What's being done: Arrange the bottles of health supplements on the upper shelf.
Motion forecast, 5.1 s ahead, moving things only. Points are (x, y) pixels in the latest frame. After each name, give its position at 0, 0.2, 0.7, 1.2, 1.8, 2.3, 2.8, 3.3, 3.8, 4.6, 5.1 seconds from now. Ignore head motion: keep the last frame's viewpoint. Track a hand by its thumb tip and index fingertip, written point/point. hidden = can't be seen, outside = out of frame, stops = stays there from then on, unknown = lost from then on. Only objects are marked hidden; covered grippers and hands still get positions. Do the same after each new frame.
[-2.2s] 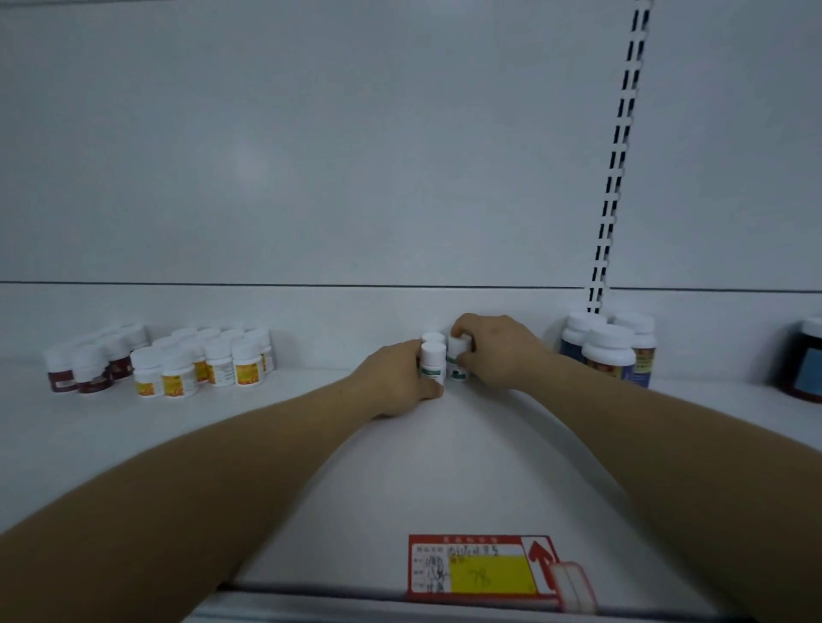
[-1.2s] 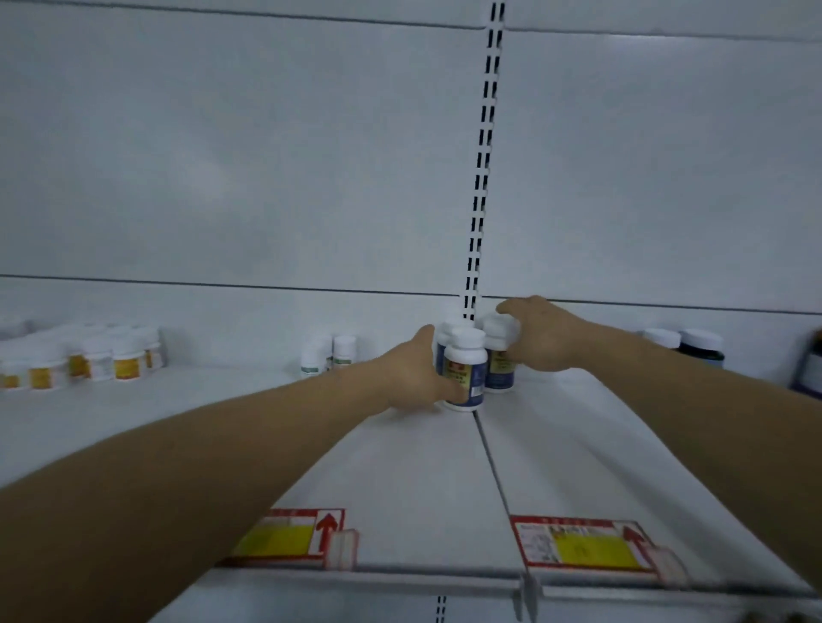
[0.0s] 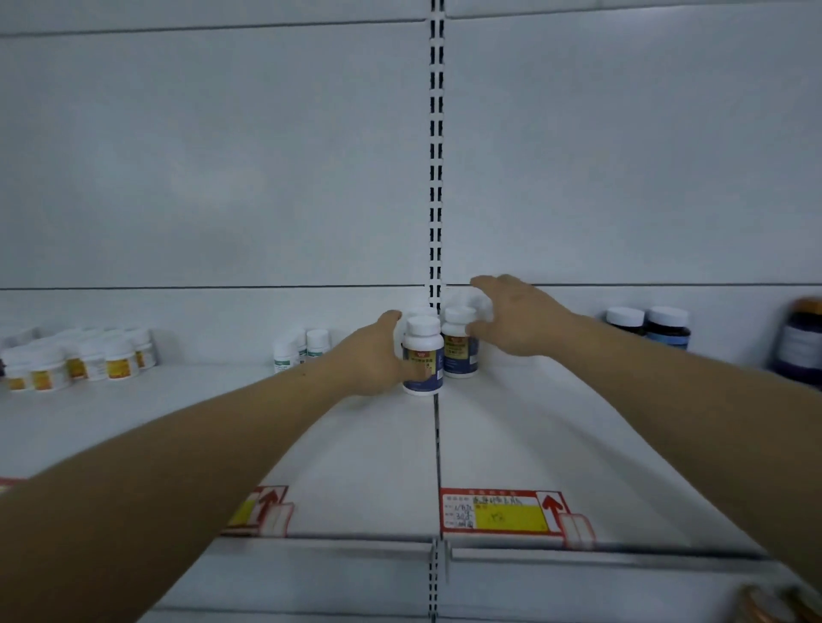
dark bottle with light blue label: (624, 321) (624, 321) (624, 321) (619, 344) stops
dark bottle with light blue label: (667, 329) (667, 329) (667, 329) (666, 345) (659, 345) stops
left hand: (433, 366)/(407, 319) (440, 329)/(418, 268) (627, 383)/(581, 329) (638, 367)/(594, 343) (638, 359)/(600, 318) outside/(799, 328) outside/(819, 338) outside/(792, 335) outside outside outside
right hand: (463, 322)/(471, 274) (522, 292)/(531, 248) (664, 332)/(666, 276) (666, 332)/(650, 305) (684, 315)/(676, 271) outside outside outside outside outside outside

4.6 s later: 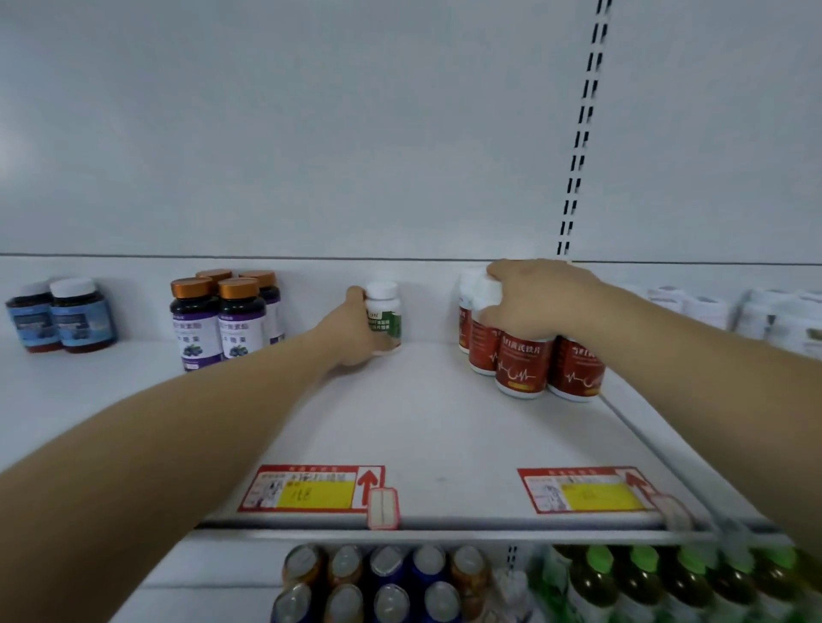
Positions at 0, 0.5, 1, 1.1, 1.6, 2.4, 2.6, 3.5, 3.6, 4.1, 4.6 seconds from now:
white bottle with red label: (524, 357) (524, 357) (531, 343) (533, 341) (516, 344) (513, 345) (512, 344) (518, 349) stops
white bottle with red label: (578, 365) (578, 365) (581, 344) (579, 342) (559, 344) stops
white bottle with blue stripe: hidden hidden hidden hidden (697, 333) (697, 333) (697, 333) (697, 333) (697, 333) (665, 335) (653, 336)
white bottle with blue stripe: hidden hidden hidden hidden (711, 334) (711, 334) (711, 334) (711, 334) (711, 334) (711, 334) (687, 337)
left hand: (398, 340)/(367, 303) (453, 345)/(413, 274) (555, 388)/(511, 313) (551, 385)/(508, 304) (527, 379)/(537, 332) (530, 362)/(506, 313) (531, 366)/(501, 309) (634, 322)/(593, 252) (706, 338)/(653, 265) (687, 371)/(629, 313) (671, 357)/(643, 303)
right hand: (476, 307)/(486, 273) (488, 261)/(510, 233) (579, 346)/(579, 280) (576, 342)/(573, 278) (550, 341)/(556, 270) (557, 353)/(559, 269) (557, 350)/(560, 269) (633, 236)/(617, 210) (670, 236)/(653, 210) (730, 319)/(716, 268) (678, 317)/(653, 300)

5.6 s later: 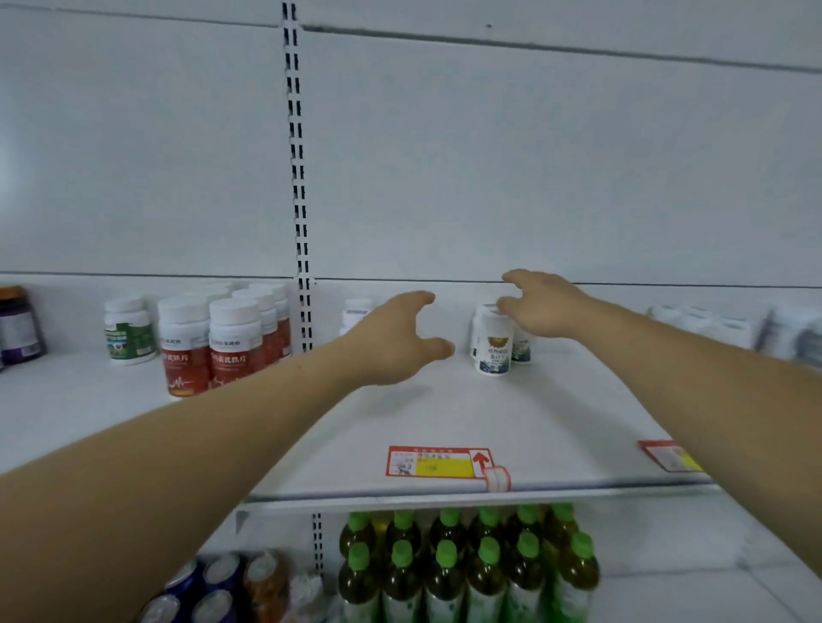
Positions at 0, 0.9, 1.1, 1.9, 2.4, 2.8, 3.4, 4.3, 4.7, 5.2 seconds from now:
left hand: (453, 340)/(432, 287) (509, 363)/(486, 327) (513, 361)/(486, 325) (657, 362)/(621, 313) (755, 384)/(707, 331) (750, 371)/(737, 335) (730, 370)/(734, 340) outside/(780, 267) outside outside
right hand: (499, 297)/(503, 271) (520, 329)/(508, 303) (520, 327)/(509, 302) (686, 295)/(679, 263) (750, 347)/(728, 300) (732, 341)/(724, 322) (727, 336)/(717, 321) outside/(821, 263) outside outside

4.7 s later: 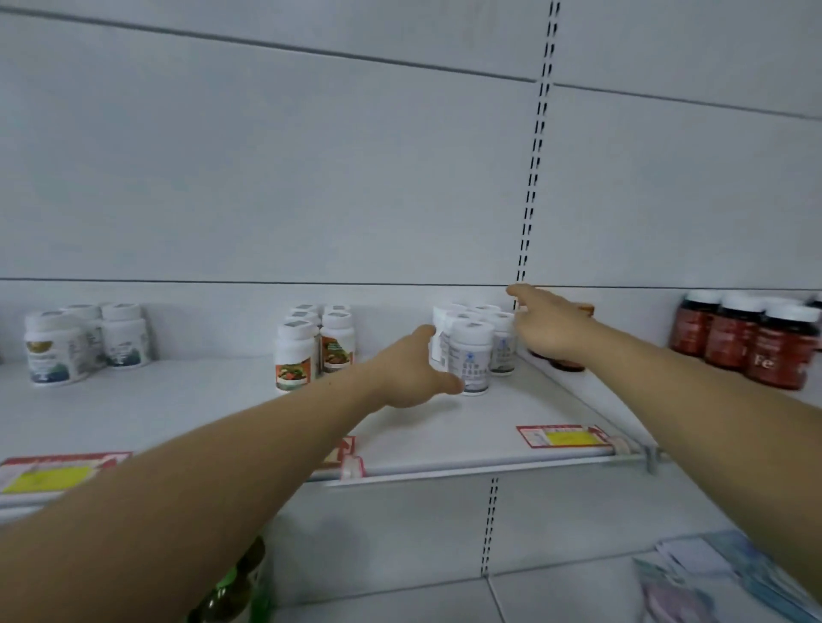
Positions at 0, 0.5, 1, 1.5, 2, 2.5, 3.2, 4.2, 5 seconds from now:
small amber bottle with orange cap: (573, 335) (573, 335) (573, 335) (573, 335) (578, 341) (559, 342) (578, 339) (608, 339) (608, 339)
small amber bottle with orange cap: hidden (683, 323) (683, 323) (683, 323) (651, 327) (617, 326) (577, 329) stops
left hand: (467, 379)/(442, 327) (489, 375)/(464, 334) (499, 374)/(467, 332) (542, 330)/(512, 279) (606, 365)/(598, 333) (594, 355)/(563, 332) (604, 334)/(570, 285) (806, 366)/(757, 319) (788, 362)/(740, 325)
right hand: (518, 312)/(509, 283) (502, 341)/(495, 313) (500, 341)/(497, 311) (559, 300)/(564, 267) (600, 327)/(598, 297) (585, 324)/(581, 308) (604, 304)/(596, 275) (773, 319)/(753, 293) (770, 320)/(757, 294)

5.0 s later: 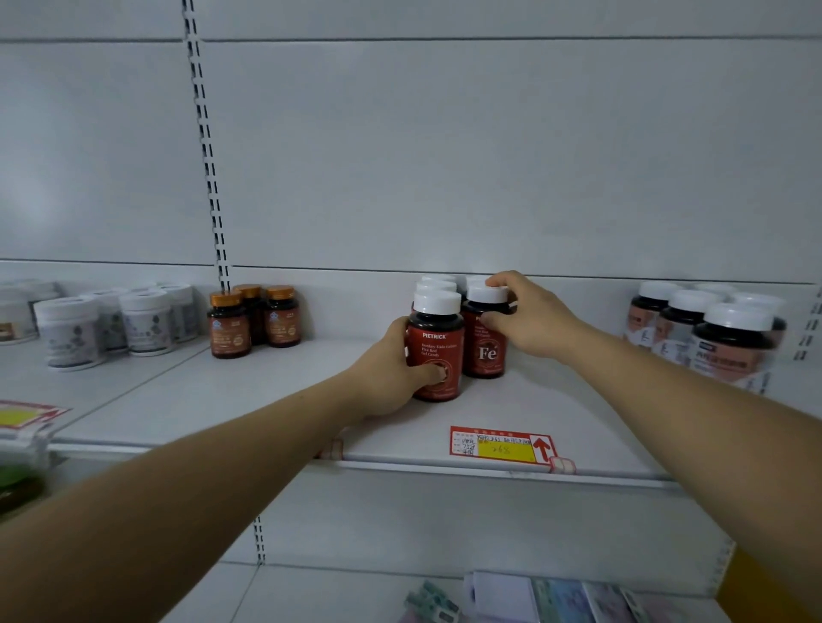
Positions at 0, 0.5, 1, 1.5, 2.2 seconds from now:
dark bottle with pink and white label: (732, 348) (732, 348) (732, 348) (794, 367) (788, 364)
dark bottle with pink and white label: (763, 315) (763, 315) (763, 315) (763, 315) (775, 346)
left hand: (442, 367)/(422, 318) (444, 370)/(424, 319) (491, 319)/(476, 256) (730, 375)/(687, 309) (727, 387)/(675, 328)
right hand: (481, 314)/(485, 281) (487, 314)/(497, 270) (560, 290)/(574, 261) (736, 268)/(728, 258) (748, 325)/(742, 290)

